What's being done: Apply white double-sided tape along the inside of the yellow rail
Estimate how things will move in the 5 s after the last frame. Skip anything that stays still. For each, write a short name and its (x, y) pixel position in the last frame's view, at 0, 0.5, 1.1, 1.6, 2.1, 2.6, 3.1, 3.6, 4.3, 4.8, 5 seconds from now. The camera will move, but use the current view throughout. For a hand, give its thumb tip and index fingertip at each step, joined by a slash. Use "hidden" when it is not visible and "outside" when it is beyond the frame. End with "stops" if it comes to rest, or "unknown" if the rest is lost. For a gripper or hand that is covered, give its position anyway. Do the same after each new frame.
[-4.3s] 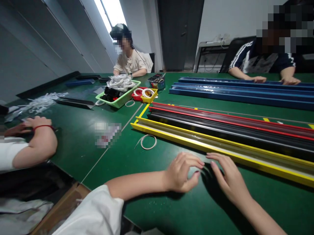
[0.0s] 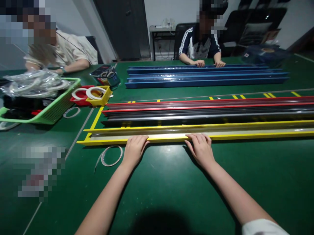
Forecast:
long yellow rail: (206, 134) (203, 133) (196, 133) (203, 134) (199, 134) stops
thin white tape roll: (112, 156) (112, 156) (112, 156) (112, 156) (112, 156) (112, 164) (121, 154) (133, 130) (136, 133) (139, 136) (141, 135)
left hand: (149, 142)/(149, 138) (149, 142)/(149, 139) (155, 142)/(154, 140) (160, 149)/(163, 139) (103, 157)/(99, 156) (104, 164)/(105, 161) (110, 154)/(114, 151) (107, 132)/(110, 133) (105, 135)/(105, 138) (110, 136)/(108, 139) (110, 136)/(108, 138)
right hand: (187, 142)/(187, 136) (189, 141)/(188, 137) (195, 141)/(195, 138) (207, 144)/(207, 135) (128, 174)/(122, 166) (121, 171)/(123, 170) (125, 163)/(127, 138) (135, 121)/(137, 133) (135, 134)/(132, 135) (136, 137)/(137, 138) (141, 136)/(140, 137)

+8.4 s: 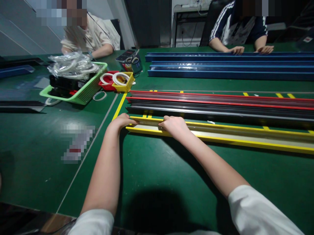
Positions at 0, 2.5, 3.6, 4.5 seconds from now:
thin white tape roll: (164, 125) (171, 127) (171, 127) (175, 126)
left hand: (137, 124)/(129, 120) (145, 124)/(133, 123) (147, 127)/(146, 129) (147, 125)/(145, 129)
right hand: (162, 125)/(162, 126) (172, 129)/(166, 125) (171, 129)/(170, 126) (173, 127)/(170, 124)

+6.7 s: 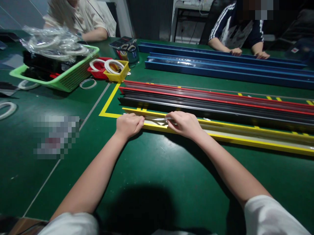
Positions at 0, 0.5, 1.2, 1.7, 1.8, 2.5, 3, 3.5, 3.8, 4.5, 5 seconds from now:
left hand: (142, 119)/(143, 120) (146, 120)/(144, 122) (146, 120)/(145, 121) (147, 120)/(146, 121) (147, 120)/(147, 121) (148, 119)/(147, 121) (154, 120)/(148, 122) (152, 120)/(148, 121) (152, 119)/(149, 121) (153, 120)/(149, 122) (154, 118)/(151, 122)
right hand: (170, 121)/(167, 118) (170, 123)/(168, 121) (169, 122)/(170, 121) (170, 122)/(171, 121) (170, 122)/(171, 121) (170, 122)/(171, 121) (172, 120)/(170, 118) (172, 120)/(170, 118) (171, 120)/(170, 117) (170, 120)/(167, 117) (177, 125)/(170, 121)

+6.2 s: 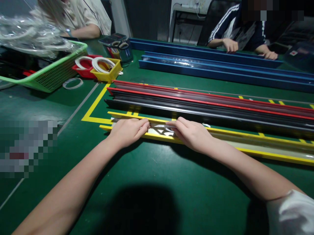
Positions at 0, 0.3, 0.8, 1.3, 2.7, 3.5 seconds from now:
thin white tape roll: (173, 127) (173, 127) (173, 127) (174, 128) (179, 130) (177, 134)
left hand: (148, 125)/(145, 128) (148, 126)/(146, 129) (149, 126)/(147, 129) (154, 128)/(148, 129) (156, 128)/(152, 129) (157, 128)/(154, 129)
right hand: (175, 132)/(169, 125) (175, 131)/(169, 125) (176, 131)/(169, 124) (175, 131)/(168, 124) (174, 132)/(175, 131) (172, 136)/(172, 132)

